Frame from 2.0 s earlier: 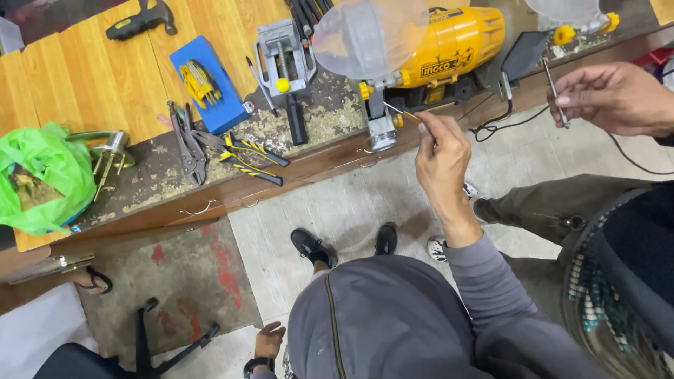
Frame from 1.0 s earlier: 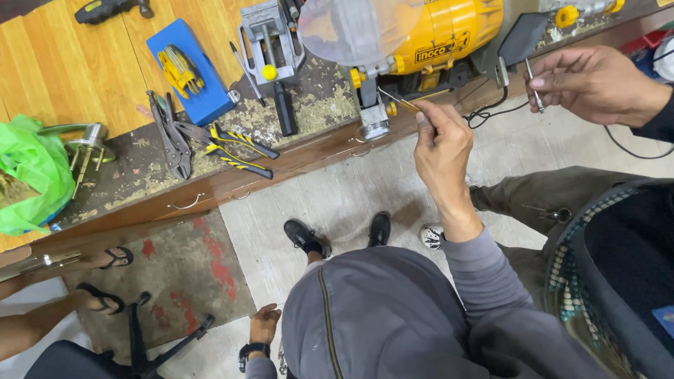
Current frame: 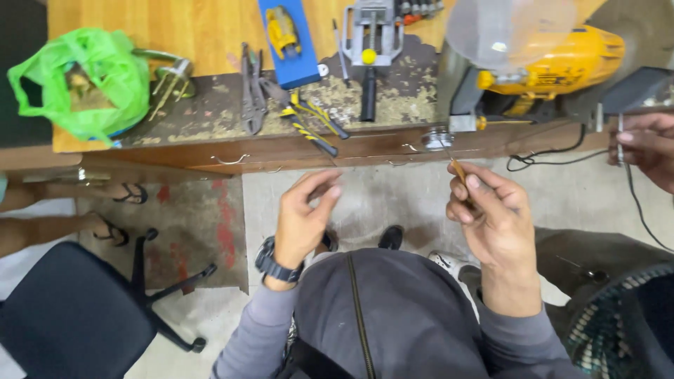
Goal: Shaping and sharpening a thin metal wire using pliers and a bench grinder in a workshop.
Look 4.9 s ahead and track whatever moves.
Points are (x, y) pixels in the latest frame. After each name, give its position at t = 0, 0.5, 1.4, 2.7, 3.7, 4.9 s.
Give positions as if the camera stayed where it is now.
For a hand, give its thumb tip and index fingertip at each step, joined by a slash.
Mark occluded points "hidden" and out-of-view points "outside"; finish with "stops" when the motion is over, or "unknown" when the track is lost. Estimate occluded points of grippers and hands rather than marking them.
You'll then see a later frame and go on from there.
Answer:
wooden-handled wire pick: (456, 168) (420, 185) (392, 200) (425, 157) (433, 129) (430, 127)
left hand: (338, 188)/(338, 170) (378, 172)/(375, 160) (360, 181)/(357, 173) (390, 176)/(401, 153) (304, 180)/(311, 167) (305, 181)/(311, 169)
right hand: (471, 180)/(455, 165) (438, 194)/(423, 180) (409, 206)/(395, 195) (434, 153)/(436, 144) (442, 122)/(443, 120) (441, 119)/(441, 117)

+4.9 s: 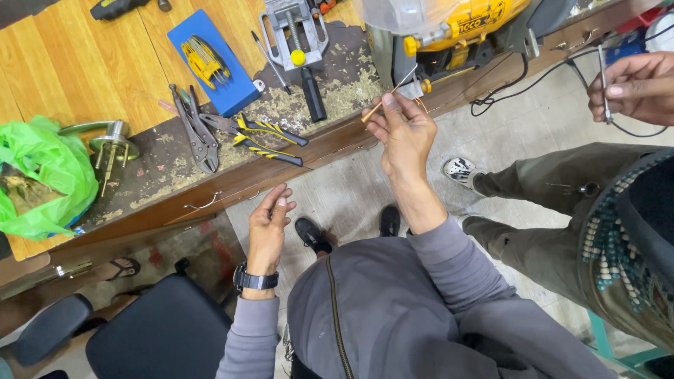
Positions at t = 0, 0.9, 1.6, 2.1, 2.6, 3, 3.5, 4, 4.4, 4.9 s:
wooden-handled wire pick: (381, 105) (381, 105) (393, 159) (390, 106) (385, 104) (384, 105) (382, 105) (382, 104) (381, 105) (369, 174)
left hand: (281, 200)/(284, 185) (282, 200)/(284, 185) (304, 204)/(309, 183) (305, 210)/(308, 191) (304, 210)/(307, 190) (305, 209)/(308, 190) (306, 207)/(309, 188) (305, 207)/(308, 188) (305, 207)/(308, 188) (317, 205)/(321, 179)
right hand: (388, 94)/(388, 92) (389, 95)/(389, 94) (393, 163)/(393, 147) (396, 98)/(398, 95) (391, 94)/(393, 93) (390, 94)/(391, 95) (387, 95)/(389, 95) (388, 93)/(388, 95) (387, 96)/(386, 96) (372, 176)/(368, 160)

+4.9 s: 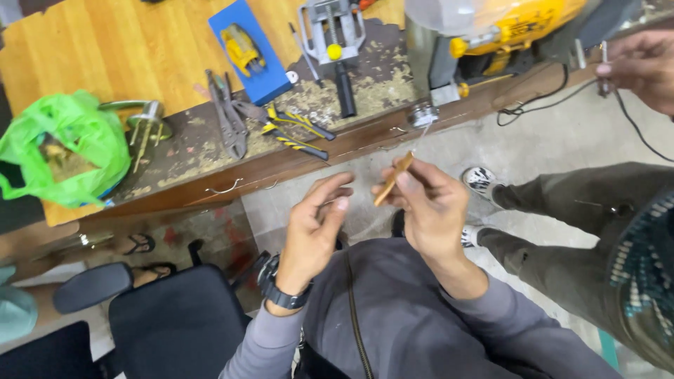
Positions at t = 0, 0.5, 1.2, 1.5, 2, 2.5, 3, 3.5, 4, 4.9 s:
wooden-handled wire pick: (398, 174) (388, 193) (311, 197) hidden hidden hidden hidden hidden hidden hidden
yellow and black pliers: (282, 125) (282, 125) (282, 125) (282, 124) (277, 130) (236, 188) (260, 194) (275, 204) (262, 217) (302, 225)
left hand: (344, 200)/(349, 174) (370, 210)/(374, 177) (290, 196)/(304, 187) (206, 202)/(214, 185) (88, 216)/(127, 208) (108, 199)/(147, 208) (127, 209)/(163, 214) (144, 223)/(151, 204) (151, 226)/(145, 216) (169, 234)/(180, 221)
right hand: (401, 175)/(398, 159) (388, 198)/(388, 180) (319, 195)/(315, 190) (310, 158)/(306, 131) (301, 157)/(316, 164) (284, 222)/(273, 211) (304, 223)/(297, 222) (313, 229)/(304, 225) (305, 246)/(294, 240) (329, 244)/(330, 248)

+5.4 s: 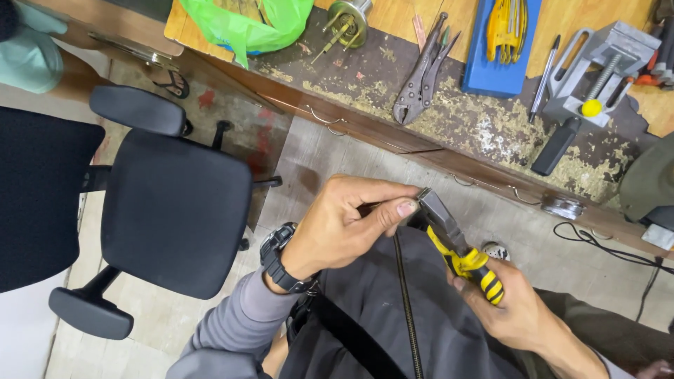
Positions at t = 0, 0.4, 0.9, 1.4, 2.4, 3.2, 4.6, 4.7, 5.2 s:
wooden-handled wire pick: hidden hidden hidden hidden (377, 177) (379, 188) (462, 232) (459, 231) (486, 205)
yellow and black pliers: (461, 255) (464, 259) (467, 260) (467, 259) (468, 209) (475, 147) (472, 121) stops
thin copper-coloured pick: (418, 29) (418, 29) (418, 29) (418, 29) (418, 29) (418, 29) (418, 29) (418, 29) (447, 83)
left hand: (411, 208)/(421, 198) (406, 212)/(425, 195) (410, 208)/(426, 193) (412, 205)/(426, 194) (381, 177)/(409, 152) (385, 186)/(409, 158) (405, 0)/outside (392, 1)/outside (403, 14)/(391, 13)
right hand: (458, 281)/(453, 284) (459, 285)/(453, 285) (462, 289)/(458, 294) (463, 290)/(464, 301) (466, 252)/(470, 228) (472, 183)/(485, 159) (462, 232)/(459, 230) (458, 232)/(456, 231) (486, 208)/(482, 206)

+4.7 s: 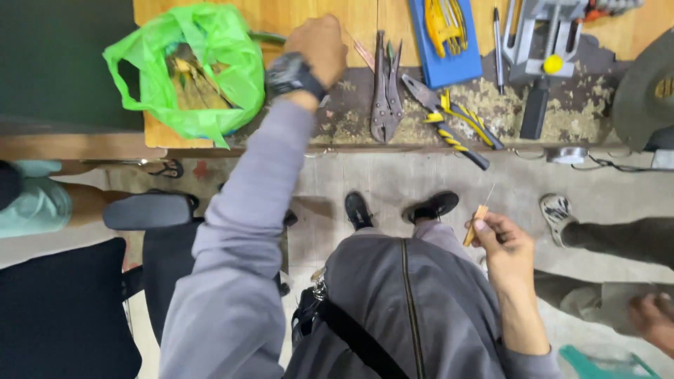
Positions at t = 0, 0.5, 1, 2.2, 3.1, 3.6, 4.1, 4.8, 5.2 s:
wooden-handled wire pick: (478, 219) (493, 187) (514, 164) (499, 182) (493, 192) (482, 182) (517, 210) (664, 188) (654, 186)
thin copper-coloured pick: (363, 53) (412, 96) (484, 161) (493, 197) (498, 191) (493, 183) (453, 205) (424, 221) (426, 235)
left hand: (333, 43)/(331, 41) (348, 42)/(337, 45) (493, 137)/(486, 121) (496, 174)/(495, 155) (506, 193)/(502, 172) (499, 197)/(495, 179) (470, 183)/(473, 175) (428, 210)/(429, 205) (430, 227)/(429, 222)
right hand: (478, 221)/(475, 220) (494, 191)/(490, 190) (517, 164)/(514, 151) (498, 187)/(501, 155) (499, 200)/(494, 171) (482, 203)/(474, 175) (515, 217)/(520, 196) outside/(663, 170) (668, 185)/(652, 164)

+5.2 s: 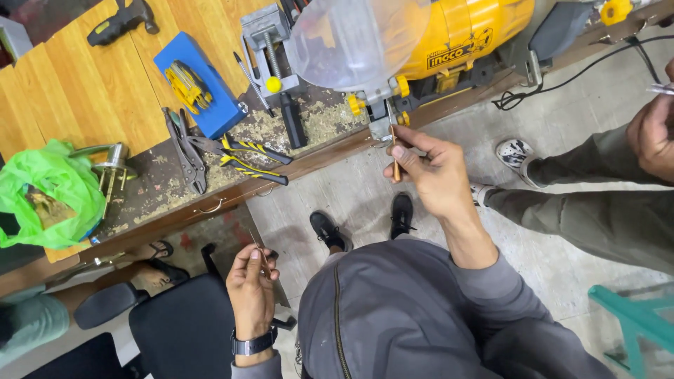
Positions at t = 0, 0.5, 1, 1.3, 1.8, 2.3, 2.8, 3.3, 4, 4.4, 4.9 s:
wooden-handled wire pick: (395, 152) (387, 155) (384, 155) (383, 153) (388, 151) (386, 148) (389, 147) (367, 168) (407, 139) stops
thin copper-coloured pick: (262, 259) (266, 267) (267, 264) (267, 264) (268, 265) (269, 267) (269, 274) (267, 273) (263, 276) (269, 275) (271, 281)
left hand: (256, 253)/(257, 248) (260, 263)/(262, 257) (261, 261)/(262, 255) (262, 260)/(264, 255) (263, 261)/(264, 256) (263, 262)/(264, 257) (262, 263)/(263, 258) (259, 264)/(259, 260) (256, 269)/(256, 265) (263, 266)/(264, 262) (263, 272)/(265, 266)
right hand: (393, 149)/(393, 130) (386, 153)/(386, 132) (383, 153)/(384, 132) (384, 152)/(384, 131) (389, 152)/(389, 131) (387, 149)/(387, 129) (389, 149)/(390, 128) (370, 178)/(369, 152) (408, 144)/(406, 121) (404, 149)/(401, 128) (403, 142)/(395, 122)

